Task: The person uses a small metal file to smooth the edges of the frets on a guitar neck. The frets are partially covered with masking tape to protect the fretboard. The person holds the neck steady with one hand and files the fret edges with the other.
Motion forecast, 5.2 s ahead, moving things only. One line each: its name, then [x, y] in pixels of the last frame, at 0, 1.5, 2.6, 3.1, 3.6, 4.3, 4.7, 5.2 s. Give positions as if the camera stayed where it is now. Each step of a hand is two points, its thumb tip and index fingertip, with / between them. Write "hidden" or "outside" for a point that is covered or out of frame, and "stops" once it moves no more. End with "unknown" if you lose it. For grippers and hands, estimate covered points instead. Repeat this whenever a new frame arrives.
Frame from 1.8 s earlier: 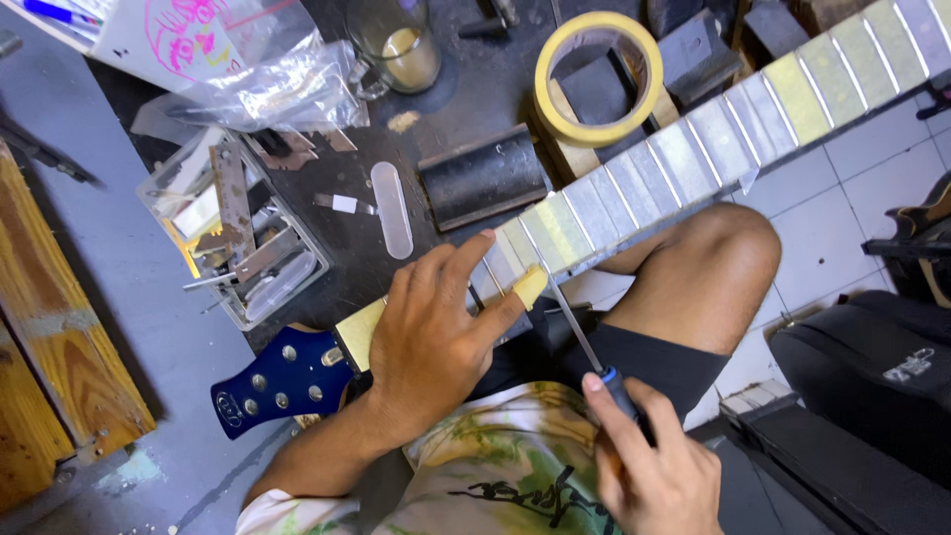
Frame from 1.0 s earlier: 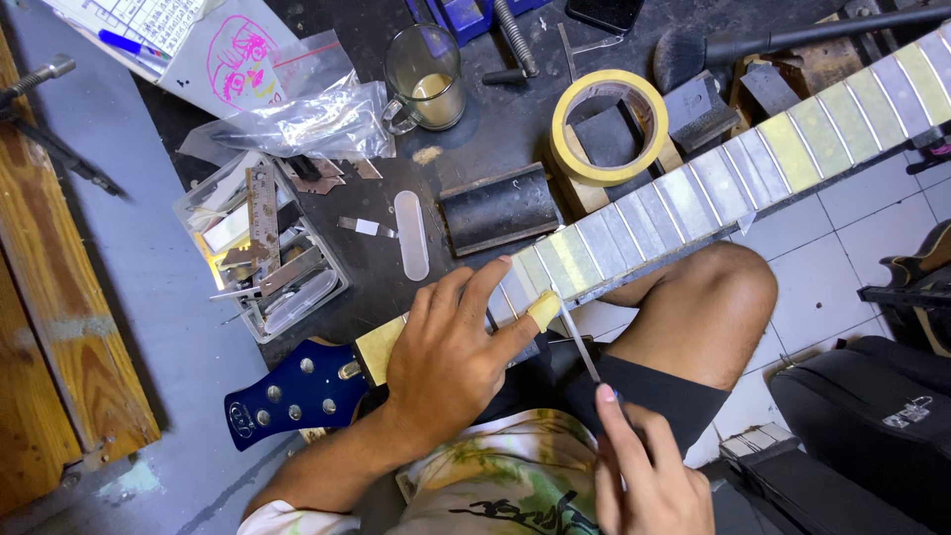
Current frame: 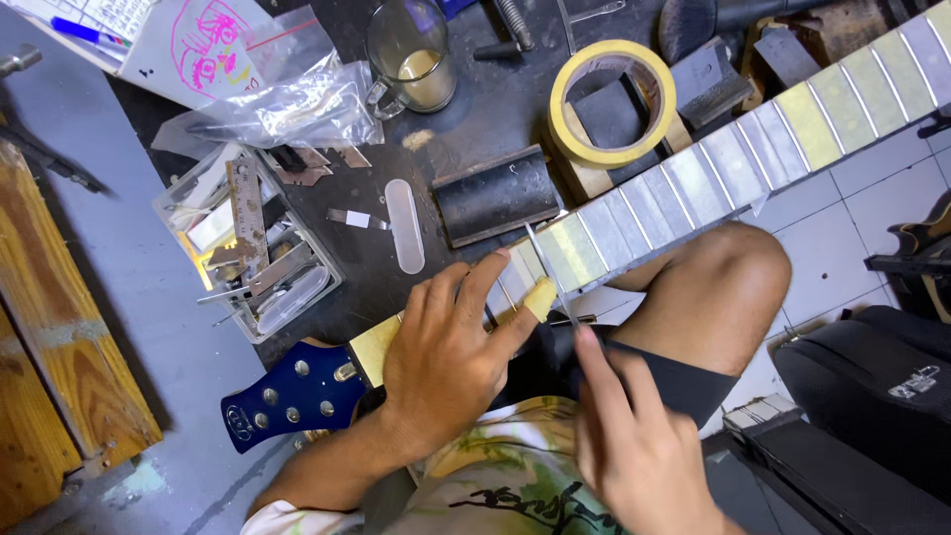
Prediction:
small metal file with black and blue handle: [572, 320] [599, 368] [596, 366] [599, 368] [595, 362] [567, 304] [567, 302] [592, 345]
right hand: [589, 395]/[587, 329] [622, 433]/[622, 386] [623, 430]/[623, 380] [618, 427]/[617, 375] [618, 422]/[617, 376] [588, 376]/[594, 318] [591, 376]/[599, 317] [631, 403]/[618, 353]

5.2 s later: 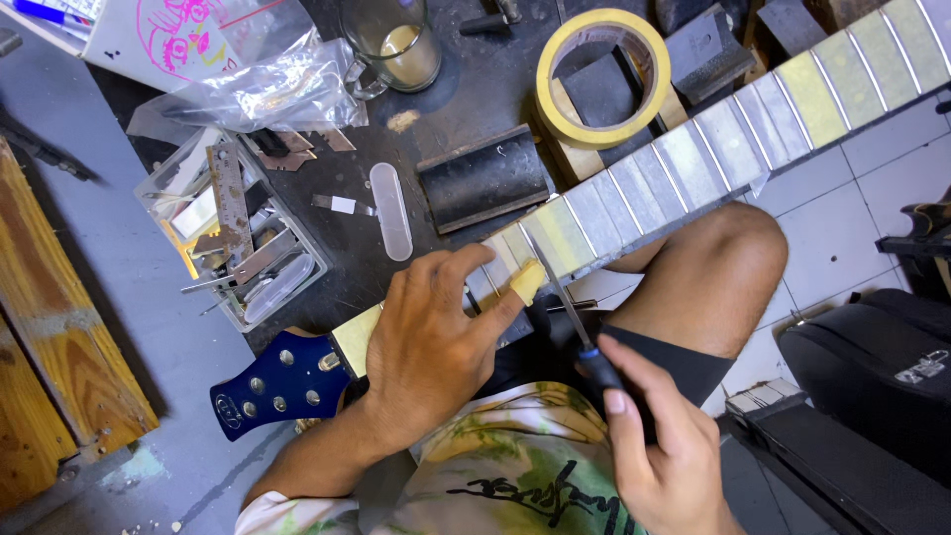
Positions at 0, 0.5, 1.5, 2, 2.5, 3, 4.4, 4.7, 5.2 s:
small metal file with black and blue handle: [581, 334] [566, 298] [580, 319] [582, 318] [582, 321] stops
left hand: [494, 299]/[521, 277] [495, 294]/[518, 274] [502, 299]/[516, 283] [507, 296]/[518, 285] [497, 302]/[518, 286] [502, 298]/[517, 289] [506, 298]/[524, 285] [497, 303]/[524, 291] [504, 304]/[525, 295]
right hand: [620, 394]/[608, 342] [599, 373]/[589, 321] [618, 380]/[605, 326] [614, 383]/[606, 323] [614, 385]/[605, 324] [607, 390]/[603, 324] [610, 396]/[603, 330] [611, 394]/[604, 330] [604, 401]/[605, 332]

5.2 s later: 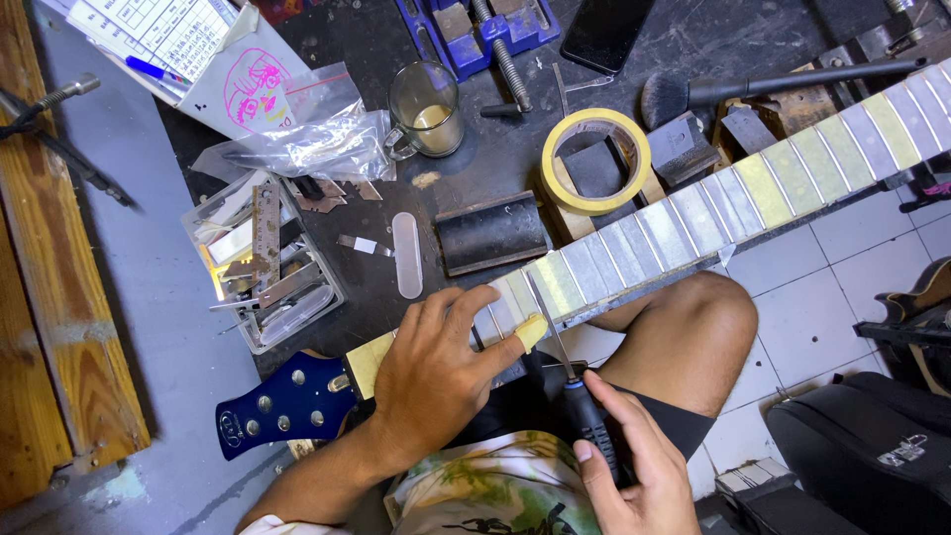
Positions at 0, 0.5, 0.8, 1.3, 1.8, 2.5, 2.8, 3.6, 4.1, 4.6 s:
small metal file with black and blue handle: [568, 369] [570, 373] [586, 370] [580, 401] [577, 393] [553, 337] [558, 348] [576, 351] [549, 325] [550, 326]
left hand: [501, 342]/[520, 335] [502, 340]/[525, 328] [509, 336]/[519, 332] [494, 338]/[522, 330] [495, 336]/[516, 335] [486, 343]/[524, 321] [495, 336]/[521, 321] [487, 337]/[521, 332] [493, 341]/[520, 332] [512, 335]/[528, 315]
right hand: [585, 440]/[589, 376] [588, 443]/[592, 380] [601, 443]/[609, 384] [595, 465]/[597, 415] [599, 451]/[593, 403] [575, 410]/[576, 351] [576, 421]/[575, 361] [591, 413]/[601, 356] [572, 404]/[571, 349] [573, 406]/[569, 352]

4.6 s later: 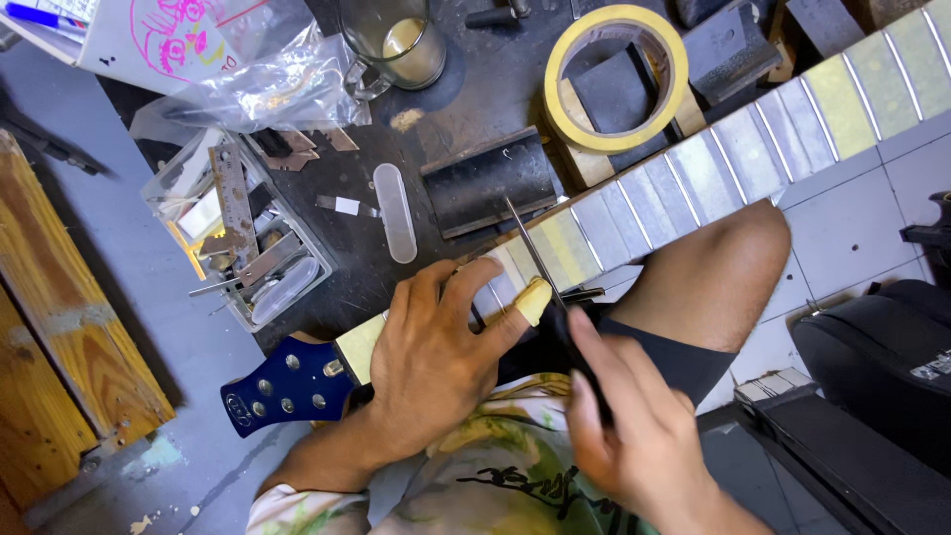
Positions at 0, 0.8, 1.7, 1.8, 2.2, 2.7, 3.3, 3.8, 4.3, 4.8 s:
small metal file with black and blue handle: [557, 300] [558, 303] [583, 349] [561, 308] [590, 363] [567, 309] [572, 331] [591, 323] [575, 338] [562, 310]
left hand: [513, 314]/[530, 290] [502, 315]/[529, 295] [499, 312]/[522, 299] [491, 312]/[521, 301] [486, 320]/[522, 313] [503, 316]/[520, 311] [517, 320]/[525, 312] [504, 313]/[515, 314] [495, 317]/[527, 304] [498, 319]/[517, 310]
right hand: [586, 388]/[580, 331] [581, 389]/[576, 325] [602, 415]/[600, 353] [592, 389]/[586, 322] [616, 413]/[614, 350] [598, 379]/[599, 309] [600, 395]/[603, 335] [608, 394]/[612, 332] [598, 401]/[598, 338] [594, 385]/[591, 321]

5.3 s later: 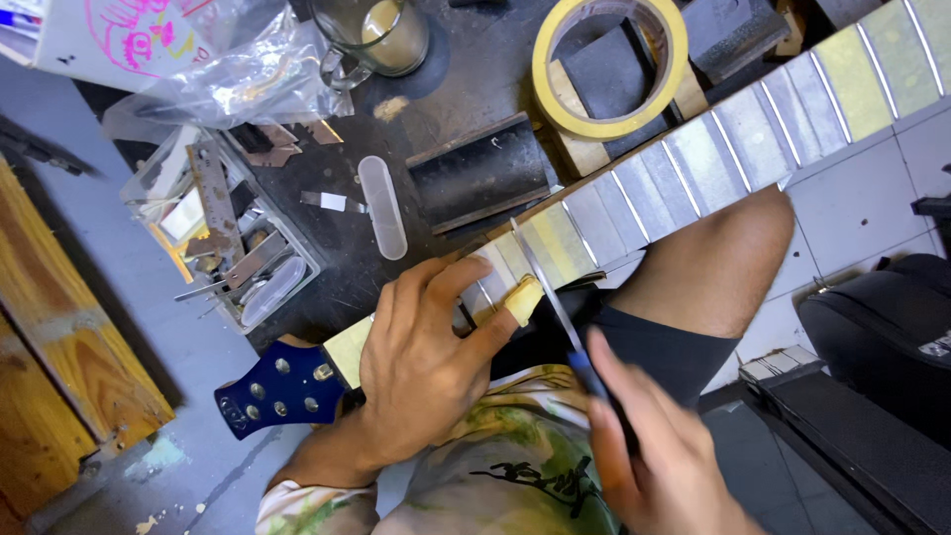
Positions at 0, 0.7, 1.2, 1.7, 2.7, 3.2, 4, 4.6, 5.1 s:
small metal file with black and blue handle: [574, 339] [595, 371] [601, 392] [592, 372] [561, 306] [624, 363] [569, 336] [603, 383] [595, 382]
left hand: [498, 314]/[509, 312] [505, 316]/[511, 312] [507, 311]/[512, 301] [499, 309]/[518, 286] [503, 313]/[507, 308] [511, 335]/[518, 333] [493, 314]/[520, 293] [508, 321]/[496, 283] [500, 321]/[518, 301]
right hand: [601, 414]/[594, 340] [615, 433]/[616, 369] [618, 440]/[604, 383] [616, 426]/[598, 368] [593, 379]/[590, 313] [642, 435]/[649, 375] [591, 413]/[588, 360] [621, 443]/[629, 389] [615, 444]/[616, 401]

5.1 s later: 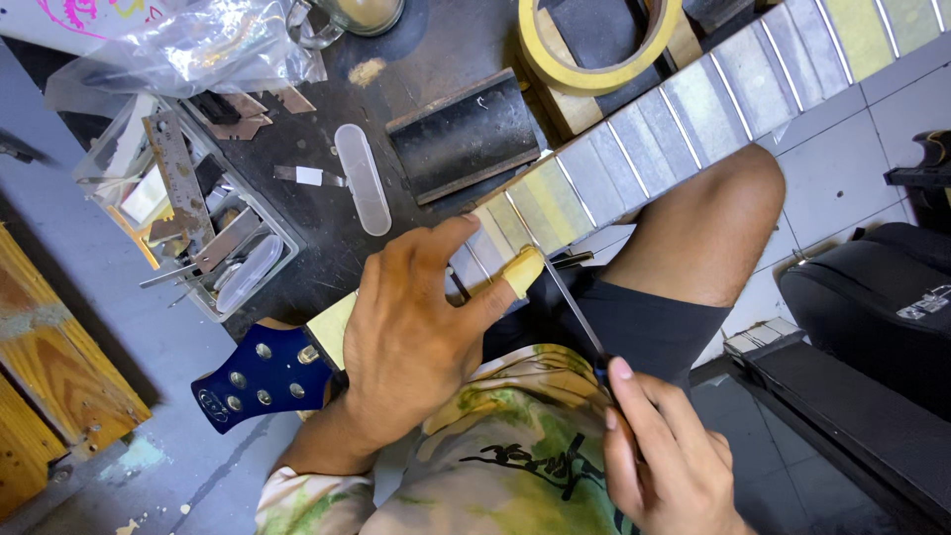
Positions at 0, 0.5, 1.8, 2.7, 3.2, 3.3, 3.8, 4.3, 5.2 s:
small metal file with black and blue handle: [596, 348] [590, 336] [550, 278] [590, 335] [577, 324] [590, 336] [597, 343] [564, 293] [581, 313]
left hand: [496, 287]/[515, 264] [495, 279]/[491, 284] [490, 284]/[513, 256] [498, 275]/[513, 244] [484, 280]/[503, 271] [497, 282]/[515, 258] [503, 277]/[509, 246] [495, 278]/[508, 251] [505, 277]/[514, 278]
right hand: [619, 410]/[619, 366] [609, 402]/[599, 355] [602, 356]/[561, 306] [628, 392]/[579, 343] [600, 389]/[575, 339] [607, 406]/[587, 356] [615, 404]/[587, 349] [594, 372]/[571, 307] [600, 369]/[594, 323]

